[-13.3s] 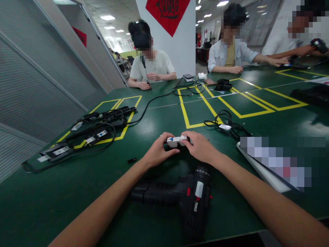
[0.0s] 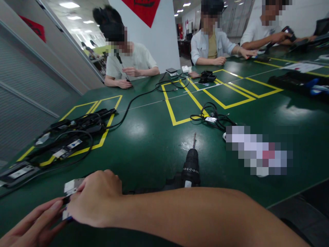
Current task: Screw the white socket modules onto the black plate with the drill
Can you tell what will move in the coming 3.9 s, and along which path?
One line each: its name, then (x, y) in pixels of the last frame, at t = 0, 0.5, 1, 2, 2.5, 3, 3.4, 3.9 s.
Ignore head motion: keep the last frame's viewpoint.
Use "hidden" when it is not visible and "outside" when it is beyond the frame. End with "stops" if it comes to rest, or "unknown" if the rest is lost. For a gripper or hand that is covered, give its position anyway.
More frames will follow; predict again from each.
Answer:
black plate with white socket modules: hidden (62, 202) (114, 158) (164, 145) (158, 147) stops

